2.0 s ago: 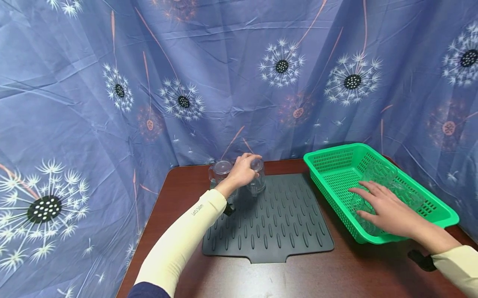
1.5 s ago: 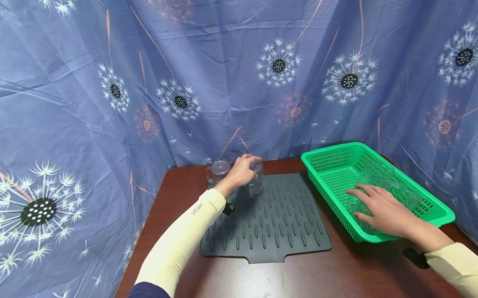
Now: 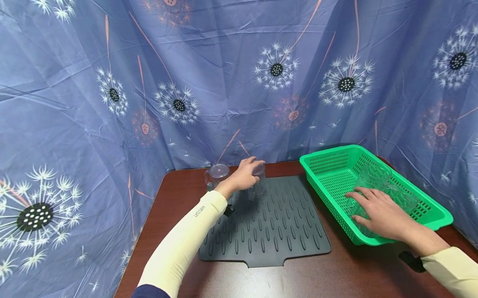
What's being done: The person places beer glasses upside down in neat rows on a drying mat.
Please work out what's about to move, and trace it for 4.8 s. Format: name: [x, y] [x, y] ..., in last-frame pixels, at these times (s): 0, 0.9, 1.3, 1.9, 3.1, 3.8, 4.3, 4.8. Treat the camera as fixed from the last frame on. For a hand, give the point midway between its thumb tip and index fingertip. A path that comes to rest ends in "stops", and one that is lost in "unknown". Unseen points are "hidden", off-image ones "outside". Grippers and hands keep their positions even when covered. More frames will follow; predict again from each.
clear glass beer mug: [362, 214] [362, 214] [366, 215] [365, 214] [365, 206] [361, 198] [356, 191] [343, 183]
left hand: [266, 170] [257, 177] [256, 193] [254, 212] [243, 233] unknown
right hand: [353, 208] [358, 211] [358, 211] [357, 210] [361, 201] [363, 188] [364, 178] [355, 170]

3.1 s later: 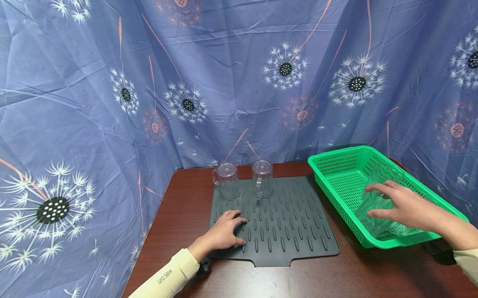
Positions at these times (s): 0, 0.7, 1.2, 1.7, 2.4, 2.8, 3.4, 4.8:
clear glass beer mug: [375, 209] [371, 200] [366, 193] [353, 184] [331, 180] [321, 183] [312, 189] [289, 198]
right hand: [371, 203] [374, 190] [374, 179] [365, 171] [349, 167] [338, 171] [329, 176] [309, 184]

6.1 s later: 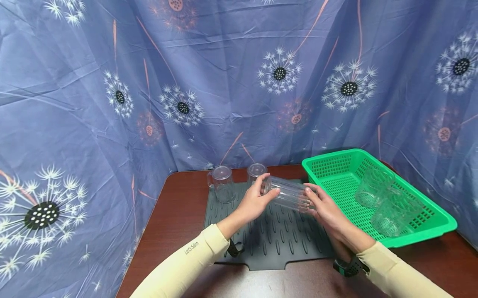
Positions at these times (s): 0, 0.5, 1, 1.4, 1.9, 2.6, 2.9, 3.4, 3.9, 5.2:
clear glass beer mug: [288, 194] [291, 187] [287, 181] [285, 181] [285, 182] stops
left hand: [280, 180] [288, 170] [289, 166] [291, 168] [295, 170] [300, 172] [302, 173] [302, 172] [303, 172] [298, 191]
right hand: [311, 185] [314, 187] [325, 186] [335, 182] [345, 181] [353, 177] [357, 176] [367, 174] [383, 175] [377, 164]

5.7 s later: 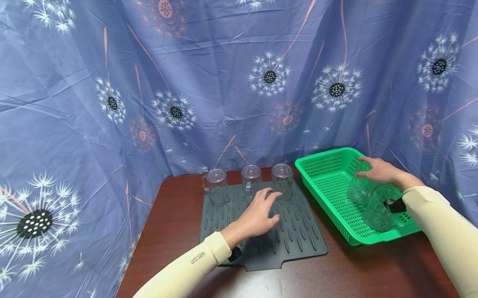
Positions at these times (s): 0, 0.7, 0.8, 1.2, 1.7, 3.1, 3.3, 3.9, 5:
clear glass beer mug: [363, 186] [362, 187] [362, 188] [362, 188] [361, 186] [353, 184] [350, 183] [346, 179] [333, 169]
left hand: [286, 204] [277, 217] [275, 219] [267, 227] [257, 234] [253, 237] stops
right hand: [363, 167] [358, 173] [357, 173] [357, 174] [356, 174] [353, 172] [352, 170] [348, 165] [341, 156]

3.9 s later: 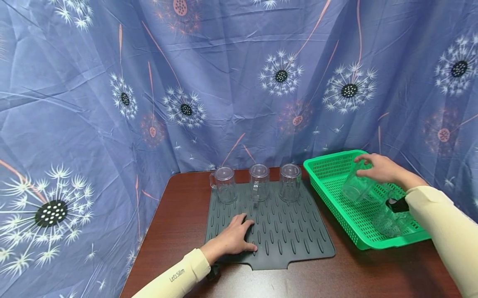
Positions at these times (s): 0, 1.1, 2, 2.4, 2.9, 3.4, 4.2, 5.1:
clear glass beer mug: [359, 181] [348, 172] [328, 175] [320, 180] [311, 187] [305, 192] [291, 199] [280, 208]
left hand: [260, 236] [260, 236] [260, 236] [260, 236] [260, 236] [260, 236] [258, 229] [259, 218]
right hand: [359, 167] [353, 158] [338, 160] [332, 166] [325, 171] [320, 176] [309, 185] [297, 194]

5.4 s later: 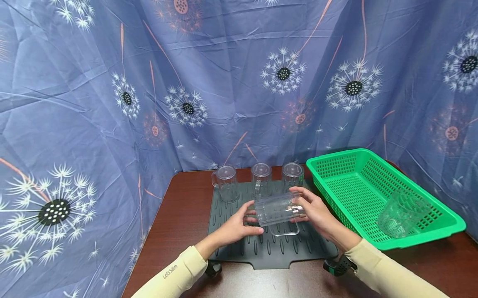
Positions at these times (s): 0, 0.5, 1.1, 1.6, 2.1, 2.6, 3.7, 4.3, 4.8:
clear glass beer mug: [279, 209] [275, 209] [269, 211] [266, 210] [261, 210] [255, 211] [227, 212] stops
left hand: [263, 214] [261, 210] [256, 207] [254, 202] [253, 199] [252, 200] [231, 200] stops
right hand: [296, 195] [292, 196] [287, 200] [285, 202] [281, 206] [279, 208] [286, 210] [293, 208] [297, 206]

